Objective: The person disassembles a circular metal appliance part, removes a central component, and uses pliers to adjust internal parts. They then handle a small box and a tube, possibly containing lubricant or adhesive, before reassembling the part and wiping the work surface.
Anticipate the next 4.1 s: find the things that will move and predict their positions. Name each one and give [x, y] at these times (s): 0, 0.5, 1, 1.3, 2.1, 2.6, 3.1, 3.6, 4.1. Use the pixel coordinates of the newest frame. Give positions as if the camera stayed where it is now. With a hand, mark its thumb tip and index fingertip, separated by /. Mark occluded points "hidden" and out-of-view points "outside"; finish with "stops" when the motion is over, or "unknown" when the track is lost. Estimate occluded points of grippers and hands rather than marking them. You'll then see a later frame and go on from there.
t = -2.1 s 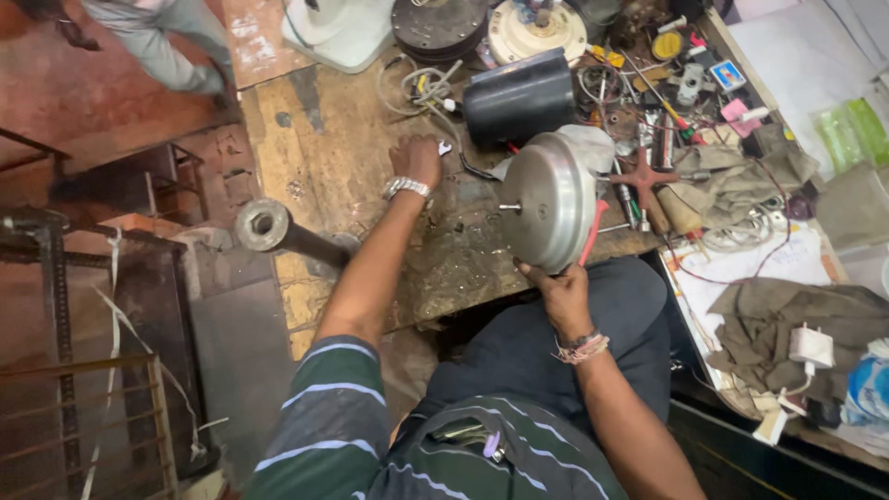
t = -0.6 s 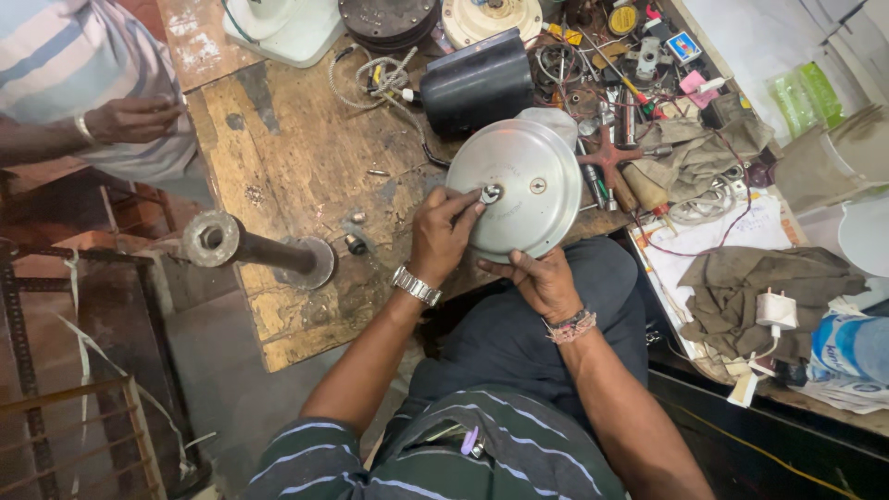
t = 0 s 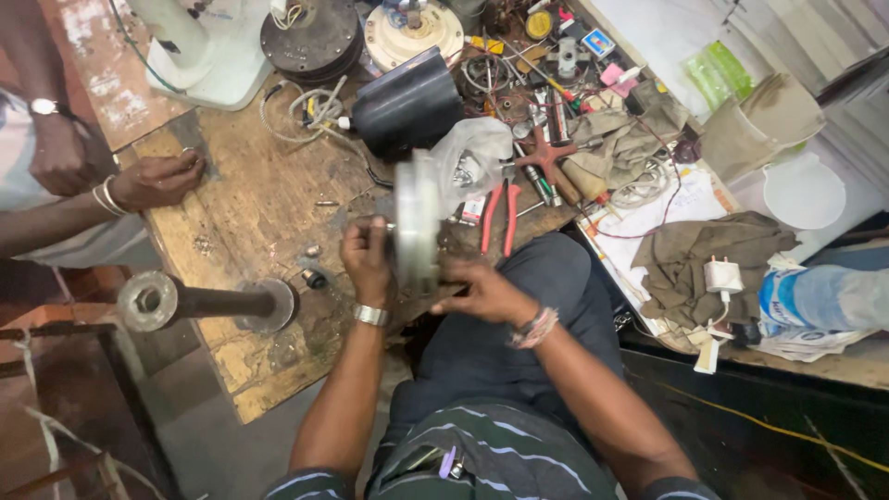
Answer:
round aluminium pressure cooker lid: [417, 226] [334, 237] [351, 232] [357, 223] [423, 205] [422, 213] [444, 214] [414, 207] [434, 213]
red cross socket wrench: [545, 156] [545, 156] [547, 146] [563, 130] [474, 210] [436, 238] [448, 212] [469, 231] [463, 248]
black rubber gasket ring: hidden [334, 237] [351, 232] [357, 223] [423, 205] [422, 213] [444, 214] [414, 207] [434, 213]
left hand: [379, 218]/[379, 226] [338, 227]/[346, 227] [349, 214]/[361, 214] [349, 208]/[365, 207] [408, 191]/[427, 189] [448, 216]/[469, 224] [433, 196]/[458, 197] [408, 192]/[437, 193] [417, 188]/[448, 191]
right hand: [437, 308]/[430, 274] [516, 214]/[513, 200] [542, 169]/[552, 146] [564, 131]/[575, 128] [492, 199]/[496, 175] [473, 253]/[449, 221] [435, 236]/[436, 206] [455, 247]/[436, 214] [461, 249]/[437, 226]

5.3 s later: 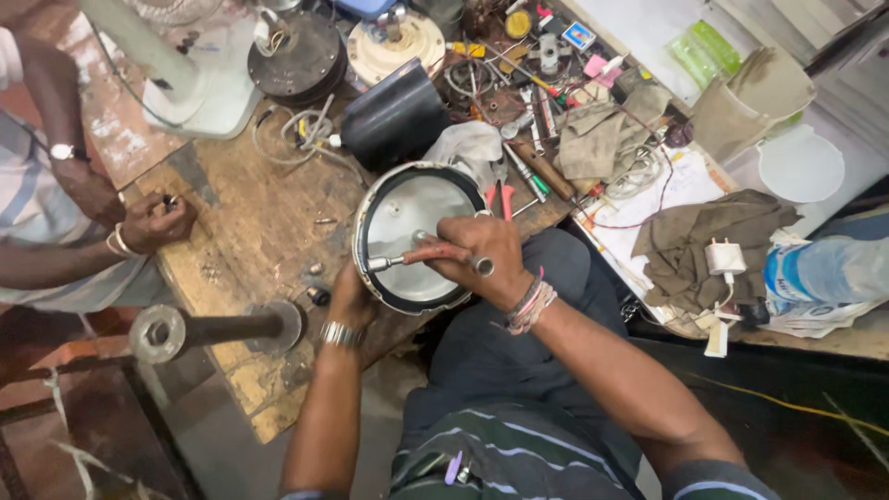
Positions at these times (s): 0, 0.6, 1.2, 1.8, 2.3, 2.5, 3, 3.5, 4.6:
round aluminium pressure cooker lid: [421, 237] [408, 234] [412, 234] [408, 235] [411, 235] [409, 233] [404, 249] stops
red cross socket wrench: [433, 251] [512, 199] [541, 144] stops
black rubber gasket ring: [421, 237] [408, 234] [412, 234] [409, 235] [413, 236] [411, 238] [452, 376] hidden [455, 314]
left hand: [347, 236]/[384, 233] [365, 253]/[362, 237] [357, 246]/[353, 237] [409, 301]/[412, 272] [412, 287]/[412, 282] [418, 306]/[417, 283] [430, 393]/[443, 358] [433, 406]/[428, 399] [514, 394]/[515, 376]
right hand: [418, 248]/[457, 252] [493, 202]/[486, 180] [493, 198]/[487, 180] [438, 287]/[434, 281] [441, 290]/[433, 282] [441, 288]/[435, 281] [491, 400]/[503, 374] [627, 465]/[601, 407] [537, 452]/[513, 357]

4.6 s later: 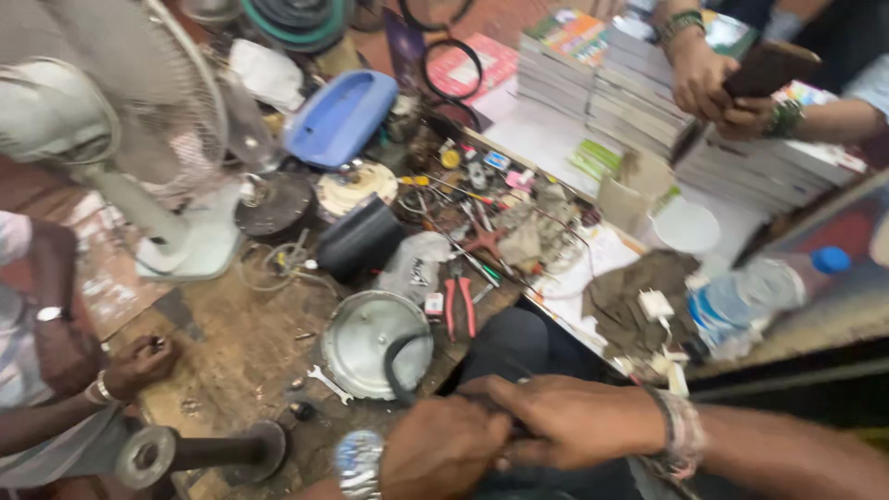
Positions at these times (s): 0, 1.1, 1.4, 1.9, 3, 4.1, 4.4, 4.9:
round aluminium pressure cooker lid: [376, 344] [383, 342] [396, 333] [400, 329] [398, 316] [404, 289] [394, 298] [405, 319]
black rubber gasket ring: [424, 378] [430, 301] [420, 297] [403, 333] [400, 317] [405, 289] [395, 299] [406, 319]
left hand: [491, 448]/[489, 431] [337, 352]/[318, 341] [344, 326]/[343, 327] [341, 346]/[345, 333] [349, 332]/[341, 326] [410, 354]/[367, 318] [383, 362]/[358, 320] [378, 370]/[359, 324]
right hand: [510, 483]/[476, 402] [475, 332]/[462, 317] [464, 341]/[453, 324] [449, 325]/[461, 276] [464, 322]/[457, 311] [445, 336]/[458, 285] [457, 305]/[456, 281] [459, 285]/[460, 276]

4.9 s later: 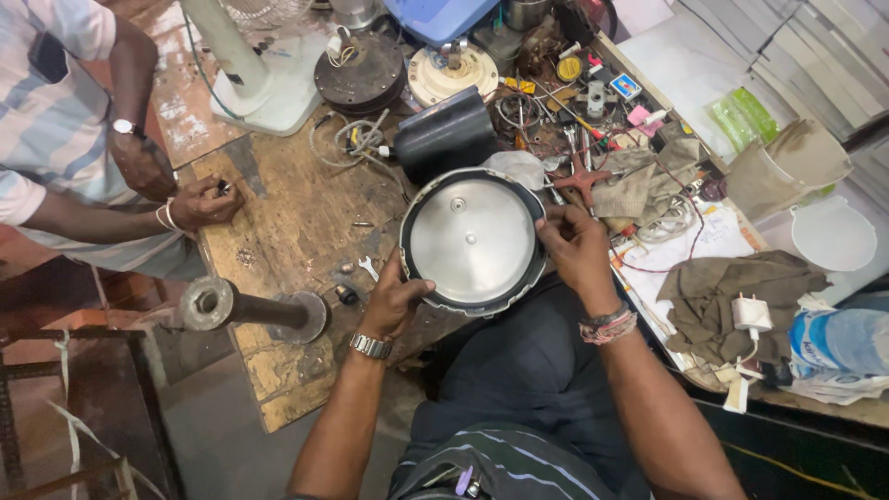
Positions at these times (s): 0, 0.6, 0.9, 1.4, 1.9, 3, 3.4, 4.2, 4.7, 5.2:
round aluminium pressure cooker lid: [472, 242] [485, 254] [408, 236] [389, 258] [400, 257] [450, 255] stops
black rubber gasket ring: [472, 242] [484, 254] [408, 236] [388, 259] [400, 258] hidden hidden hidden hidden hidden
small red and white packet: hidden hidden [503, 233] [503, 233] [504, 235] [470, 270] [463, 258] [480, 246] [479, 253] [492, 252]
left hand: [431, 285]/[423, 231] [437, 285]/[433, 238] [378, 275]/[360, 240] [350, 282]/[336, 242] [363, 283]/[350, 244] [458, 284]/[459, 259] [459, 277]/[455, 245] [463, 254]/[470, 237] [477, 268]/[478, 238] [479, 283]/[489, 254]
right hand: [541, 223]/[543, 214] [501, 199]/[477, 166] [543, 224]/[544, 205] [497, 260]/[493, 248] [506, 250]/[512, 227] [474, 292]/[480, 250] [479, 274]/[478, 261] [481, 265]/[488, 233] [491, 262]/[492, 234] [493, 261]/[494, 234]

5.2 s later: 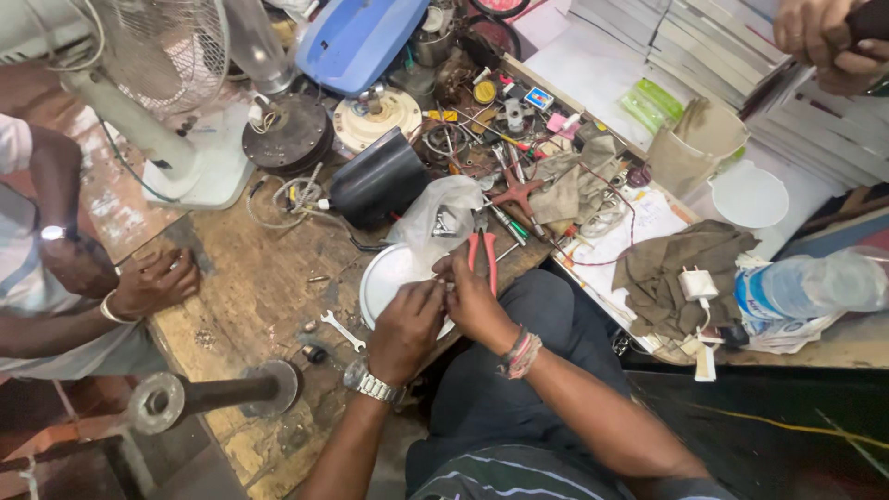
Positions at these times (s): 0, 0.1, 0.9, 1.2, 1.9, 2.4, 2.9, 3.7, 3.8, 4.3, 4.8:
round aluminium pressure cooker lid: [406, 289] [406, 289] [406, 289] [406, 289] [404, 295] [408, 295] [412, 292] [302, 270] [260, 262] [230, 261] [230, 261]
small red and white packet: [443, 282] [439, 295] [381, 283] [393, 351] hidden hidden hidden hidden hidden hidden [448, 317]
shiny steel cooker whistle weight: hidden hidden [441, 283] [452, 257] [399, 295] [402, 295] [410, 288] [279, 262] [244, 254] [211, 252] [211, 252]
left hand: [438, 315]/[440, 285] [436, 319]/[433, 286] [375, 279]/[378, 259] [390, 318]/[394, 314] [412, 309]/[401, 280] [412, 310]/[395, 280] [421, 300]/[399, 276] [286, 261]/[275, 259] [254, 251]/[240, 251] [289, 251]/[265, 255] [426, 292]/[427, 272]
right hand: [450, 288]/[444, 262] [449, 297]/[439, 279] [446, 301]/[434, 273] [442, 273]/[442, 253] [411, 294]/[396, 285] [414, 301]/[414, 290] [455, 302]/[463, 296] [463, 298]/[471, 292] [463, 299]/[469, 292] [457, 307]/[461, 296] [453, 334]/[443, 301]

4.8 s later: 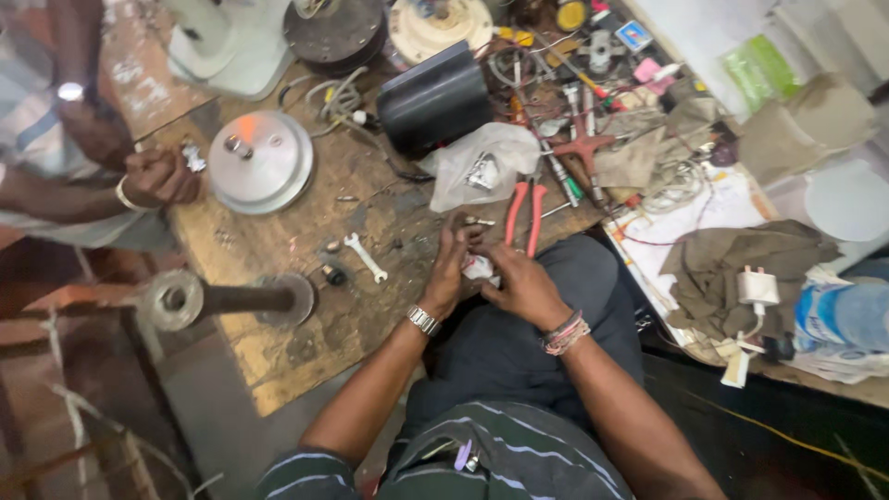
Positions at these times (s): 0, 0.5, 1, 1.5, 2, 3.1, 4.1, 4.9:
small red and white packet: [478, 267] [483, 260] [489, 256] [488, 256] [486, 256] [490, 262] [545, 171] [550, 167]
small black-capped cooker weight: [333, 274] [323, 272] [232, 158] [260, 164] hidden hidden [241, 260] [241, 260]
translucent plastic bag of parts: [482, 165] [482, 165] [482, 165] [482, 165] [482, 165] [482, 165] [490, 154] [540, 228]
left hand: [460, 236]/[462, 214] [352, 283]/[332, 262] [229, 150]/[231, 170] [249, 155]/[247, 168] [241, 158]/[230, 163] [493, 290]/[476, 266] [465, 167]/[457, 158] [454, 264]/[447, 227]
right hand: [481, 285]/[477, 249] [487, 274]/[488, 243] [490, 270]/[494, 239] [489, 269]/[492, 239] [487, 268]/[491, 239] [490, 272]/[489, 249] [539, 210]/[544, 181] [566, 244]/[572, 217]

